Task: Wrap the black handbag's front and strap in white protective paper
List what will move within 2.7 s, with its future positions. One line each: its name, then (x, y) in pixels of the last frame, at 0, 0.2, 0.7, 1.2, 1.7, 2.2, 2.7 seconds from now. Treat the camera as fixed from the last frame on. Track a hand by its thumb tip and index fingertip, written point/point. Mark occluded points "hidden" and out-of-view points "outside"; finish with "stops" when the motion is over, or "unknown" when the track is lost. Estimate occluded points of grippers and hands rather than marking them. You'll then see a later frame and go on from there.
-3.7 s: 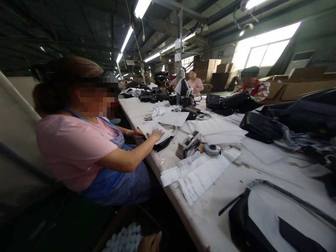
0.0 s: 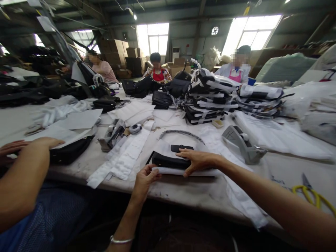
white foam tube: (184, 172) (181, 173) (177, 170) hidden hidden hidden hidden
left hand: (159, 169)/(157, 168) (159, 168)/(156, 167) (153, 170)/(154, 168) (175, 164)/(182, 154) (175, 172)/(186, 165) (181, 169)/(185, 163) (179, 170)/(184, 165)
right hand: (186, 177)/(177, 154) (186, 181)/(176, 155) (186, 175)/(175, 157) (188, 173)/(177, 155) (200, 168)/(189, 161) (198, 170)/(188, 161) (196, 171)/(185, 162)

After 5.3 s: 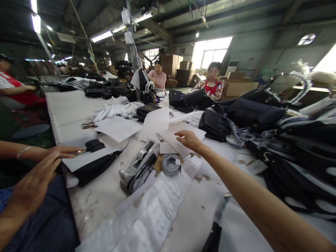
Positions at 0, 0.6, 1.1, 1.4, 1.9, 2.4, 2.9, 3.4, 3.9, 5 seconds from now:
black handbag: (226, 241) (228, 238) outside outside outside outside hidden outside outside outside
white foam pad: (181, 142) (178, 145) (215, 171) outside outside outside outside outside outside outside
left hand: (140, 225)/(163, 231) (79, 189)/(96, 179) outside unknown
right hand: (177, 138)/(173, 134) (184, 155)/(179, 150) (233, 179)/(229, 182) outside unknown

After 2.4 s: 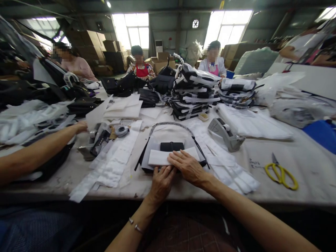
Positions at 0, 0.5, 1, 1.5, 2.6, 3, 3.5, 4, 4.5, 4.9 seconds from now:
white foam pad: (173, 157) (174, 156) (173, 159) (174, 159) (171, 154) (169, 153) stops
left hand: (172, 174)/(177, 166) (174, 166)/(176, 156) (173, 167)/(177, 158) (177, 171)/(182, 163) (179, 160)/(181, 154) (175, 160)/(179, 156) (174, 160)/(179, 153) (172, 160)/(178, 152) (173, 160)/(179, 152) (161, 162)/(169, 152)
right hand: (179, 166)/(168, 159) (178, 167)/(169, 162) (187, 168)/(178, 159) (191, 169)/(182, 160) (187, 159)/(182, 156) (187, 162)/(179, 155) (186, 161)/(182, 156) (221, 161)/(219, 158) (247, 160)/(245, 160) (223, 177)/(225, 177)

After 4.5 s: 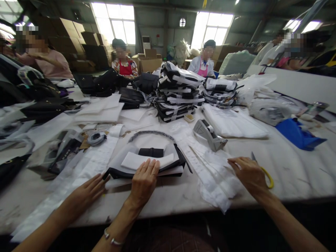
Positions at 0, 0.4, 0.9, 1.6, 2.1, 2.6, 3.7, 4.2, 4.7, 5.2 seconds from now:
black handbag: (148, 162) (148, 163) (147, 163) (144, 158) (146, 163) (142, 167) (142, 166) (141, 167) (142, 166) (144, 166)
white foam pad: (148, 162) (148, 163) (148, 162) (142, 156) (147, 163) (142, 168) (144, 168) stops
translucent white wrapping strip: hidden (213, 178) (208, 178) (165, 192) (160, 200) (162, 160) (166, 149) (164, 147) (162, 146) (163, 149)
left hand: (154, 172)/(160, 162) (138, 177)/(148, 164) (151, 173)/(158, 162) (145, 166)/(150, 154) (154, 170)/(159, 162) (150, 175)/(154, 166) (151, 174)/(156, 169) (151, 176)/(156, 169) (152, 175)/(156, 169) (157, 181)/(161, 169)
right hand: (229, 163)/(228, 163) (207, 183)/(209, 183) (203, 170)/(207, 176) (163, 170)/(162, 157) (192, 182)/(186, 179) (156, 153)/(154, 154) (157, 145)/(160, 140) unknown

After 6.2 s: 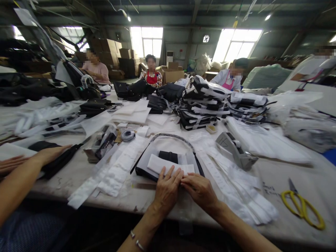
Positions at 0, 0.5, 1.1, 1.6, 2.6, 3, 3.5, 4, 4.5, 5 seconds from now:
translucent white wrapping strip: (185, 175) (183, 167) (186, 164) (184, 169) (188, 203) (188, 182) (188, 174) (186, 165) (187, 166) (189, 168)
left hand: (179, 181)/(183, 171) (181, 181)/(184, 172) (182, 183)/(186, 175) (181, 184)/(188, 177) (179, 183)/(188, 176) (182, 184)/(187, 178) (187, 184)/(186, 179) (185, 181)/(185, 181) (184, 180)/(186, 176) (184, 180)/(187, 176)
right hand: (184, 180)/(181, 181) (171, 153)/(173, 156) (176, 153)/(179, 157) (184, 153)/(183, 156) (197, 211)/(187, 211) (194, 185)/(187, 186) (189, 166)/(188, 170) (189, 158)/(184, 153) (191, 157)/(187, 158) (192, 160)/(189, 161)

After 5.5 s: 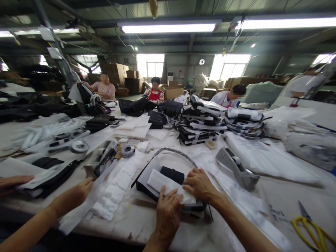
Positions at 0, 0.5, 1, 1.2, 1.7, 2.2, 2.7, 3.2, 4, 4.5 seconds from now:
white foam pad: (171, 188) (171, 187) (170, 186) (170, 185) (171, 186) (171, 184) stops
translucent white wrapping strip: (188, 195) (188, 193) (187, 192) (187, 192) (188, 197) (187, 202) (184, 185) (186, 184) (187, 188) (188, 187)
left hand: (179, 201)/(185, 198) (178, 202)/(184, 201) (178, 201)/(185, 196) (176, 203)/(185, 195) (180, 202)/(186, 201) (180, 206)/(188, 199) (182, 197)/(185, 197) (182, 194)/(184, 197) (190, 202)/(188, 195) (190, 203)/(189, 194)
right hand: (184, 186)/(185, 188) (191, 217)/(181, 203) (184, 201)/(183, 199) (188, 203)/(184, 204) (193, 208)/(185, 212) (193, 207)/(183, 212) (186, 192)/(183, 197) (186, 186)/(190, 193) (186, 184)/(187, 187) (187, 179)/(188, 182)

